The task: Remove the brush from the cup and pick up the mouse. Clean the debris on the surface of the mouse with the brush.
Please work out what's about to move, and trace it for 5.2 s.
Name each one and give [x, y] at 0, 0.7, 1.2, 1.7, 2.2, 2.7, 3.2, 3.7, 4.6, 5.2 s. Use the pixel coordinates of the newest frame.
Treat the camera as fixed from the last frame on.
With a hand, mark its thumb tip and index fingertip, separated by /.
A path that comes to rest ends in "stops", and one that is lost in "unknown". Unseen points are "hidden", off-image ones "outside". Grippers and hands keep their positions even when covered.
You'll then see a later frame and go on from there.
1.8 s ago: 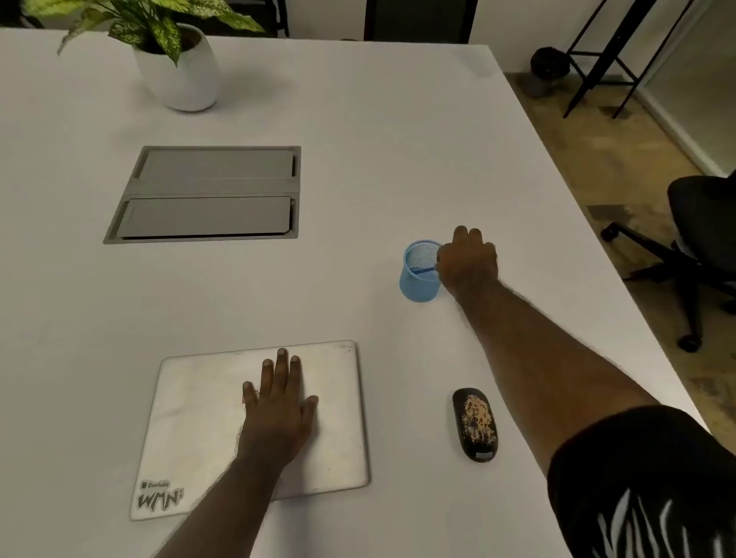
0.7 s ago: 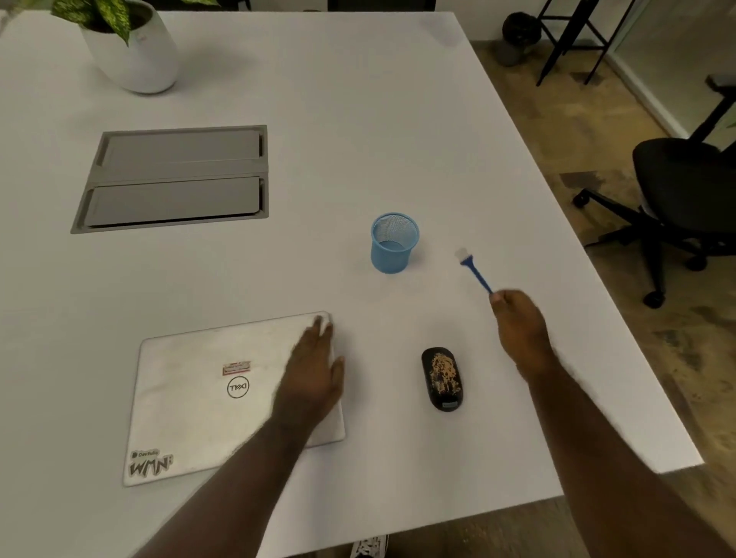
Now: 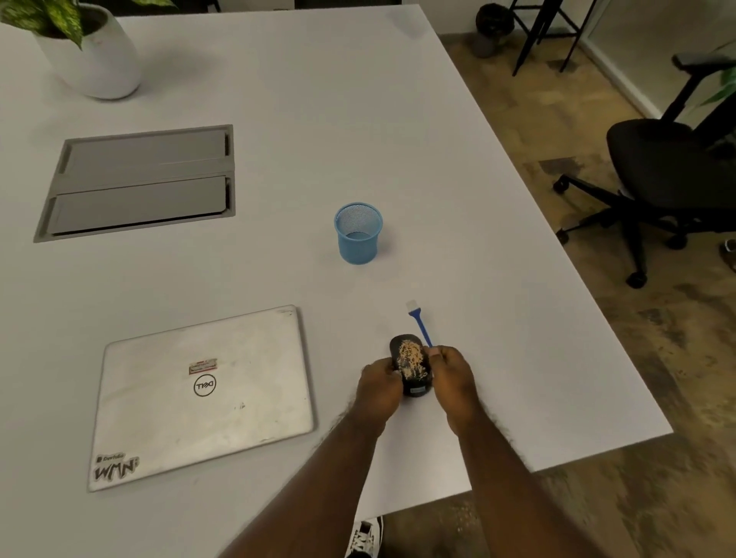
small blue brush with white bristles: [423, 329] [468, 352] outside outside outside outside outside outside outside outside
black computer mouse: [411, 365] [441, 399] outside outside outside outside outside outside outside outside
left hand: [393, 376]/[405, 368] [425, 410]/[423, 390] outside/[484, 556] outside outside outside outside outside outside outside
right hand: [435, 351]/[426, 351] [480, 390]/[465, 384] outside outside outside outside outside outside outside outside

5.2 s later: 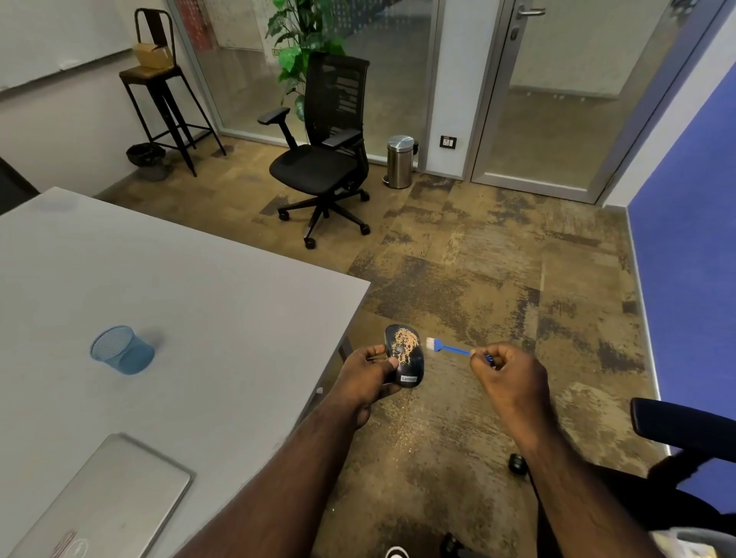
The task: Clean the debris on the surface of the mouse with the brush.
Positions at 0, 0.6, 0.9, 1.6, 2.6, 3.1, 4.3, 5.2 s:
small blue brush with white bristles: [458, 351] [462, 360] [458, 346] [444, 343] [452, 331] [443, 340] [454, 358] [459, 334]
right hand: [472, 354]/[473, 359] [481, 364]/[481, 373] [475, 348]/[474, 353] [465, 345]/[465, 351] [466, 332]/[465, 338] [459, 343]/[461, 350] [472, 365]/[476, 367] [478, 333]/[478, 339]

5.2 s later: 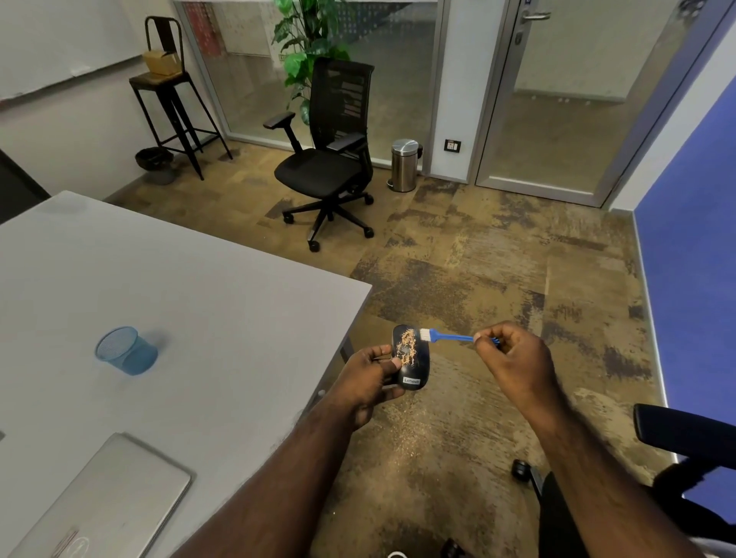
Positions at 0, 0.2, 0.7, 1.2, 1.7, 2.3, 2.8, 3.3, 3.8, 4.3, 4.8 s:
small blue brush with white bristles: [457, 337] [439, 363] [442, 363] [463, 352] [438, 360] [442, 366] [437, 374] [441, 340] [430, 354] [443, 342] [445, 349]
left hand: [399, 363]/[403, 353] [400, 363]/[405, 354] [401, 365]/[404, 359] [398, 362]/[401, 357] [396, 358]/[393, 351] [394, 353]/[389, 346] [394, 358]/[391, 351] [397, 366]/[395, 354] stops
right hand: [476, 337]/[475, 342] [461, 358]/[464, 366] [461, 362]/[463, 369] [478, 355]/[481, 361] [456, 372]/[458, 372] [459, 379]/[461, 378] [453, 384]/[458, 383] [457, 338]/[458, 343] [447, 350]/[451, 358] [456, 339]/[457, 345] [463, 342]/[464, 350]

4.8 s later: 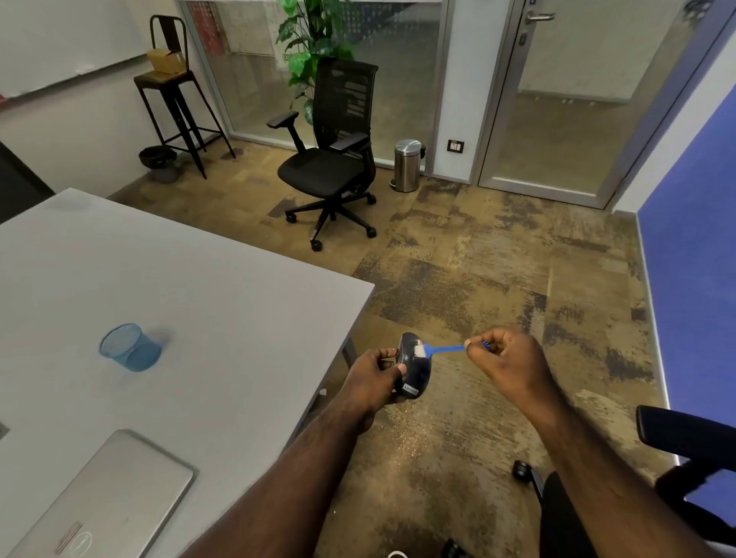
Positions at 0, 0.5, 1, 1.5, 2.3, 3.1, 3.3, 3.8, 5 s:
small blue brush with white bristles: [449, 349] [452, 356] [449, 344] [451, 355] [451, 349] [447, 330] [462, 328] [444, 347] [450, 326]
right hand: [467, 342]/[467, 349] [467, 358]/[470, 360] [465, 344]/[465, 346] [464, 354]/[465, 355] [468, 357]/[470, 359] [464, 328]/[465, 335] [474, 325]/[475, 333] [460, 354]/[460, 354] [469, 324]/[470, 330]

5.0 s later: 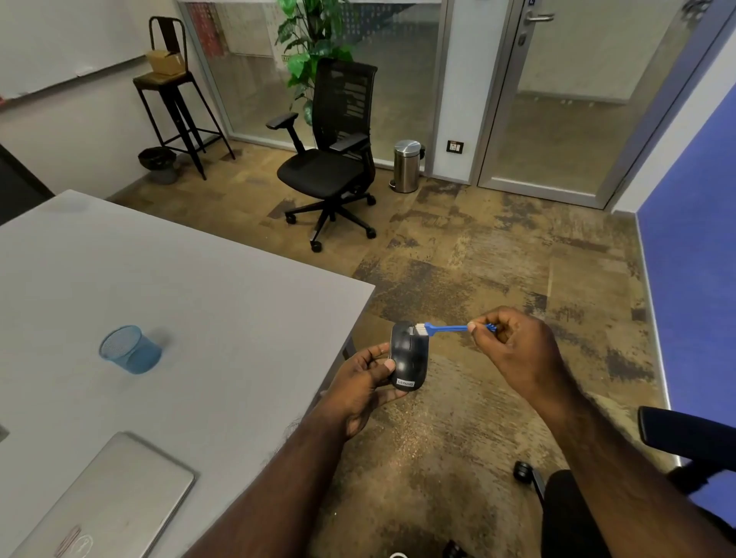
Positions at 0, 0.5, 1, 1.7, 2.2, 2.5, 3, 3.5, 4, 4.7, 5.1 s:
small blue brush with white bristles: [452, 328] [463, 325] [448, 331] [445, 339] [432, 345] [448, 336] [436, 353] [434, 376] [444, 337] [448, 349] [464, 321]
black computer mouse: [409, 356] [415, 361] [418, 362] [421, 370] [417, 370] [419, 373] [420, 373] [404, 362] [406, 353] [401, 349] [411, 354]
left hand: [394, 365]/[403, 351] [397, 369]/[403, 351] [399, 372]/[405, 354] [404, 377]/[408, 356] [403, 378]/[404, 358] [407, 378]/[405, 358] [409, 378]/[411, 359] [389, 368]/[391, 352] [393, 362]/[407, 351] [385, 357]/[397, 349] [394, 362]/[405, 348]
right hand: [471, 326]/[472, 331] [481, 317]/[481, 324] [467, 320]/[469, 330] [460, 330]/[462, 338] [448, 335]/[450, 342] [459, 329]/[462, 335] [449, 341]/[455, 350] [446, 380]/[449, 381] [460, 341]/[461, 343] [462, 355]/[466, 358] [479, 322]/[479, 325]

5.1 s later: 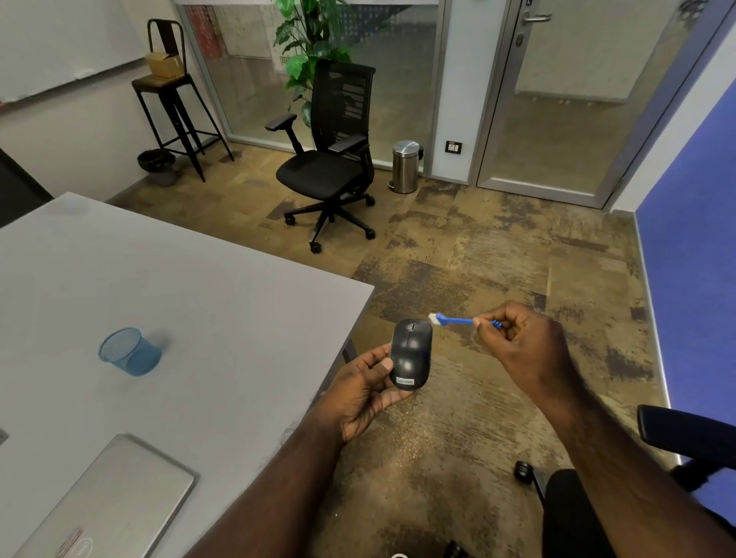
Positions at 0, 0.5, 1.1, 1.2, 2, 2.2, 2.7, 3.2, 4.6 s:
small blue brush with white bristles: [462, 321] [465, 326] [442, 337] [442, 346] [432, 355] [446, 336] [444, 355] [442, 364] [430, 348]
right hand: [477, 322]/[477, 325] [476, 323]/[478, 328] [454, 344]/[455, 346] [455, 345]/[458, 346] [446, 354]/[447, 356] [459, 334]/[460, 336] [460, 350]/[463, 354] [455, 358]/[461, 364] [445, 343]/[450, 349]

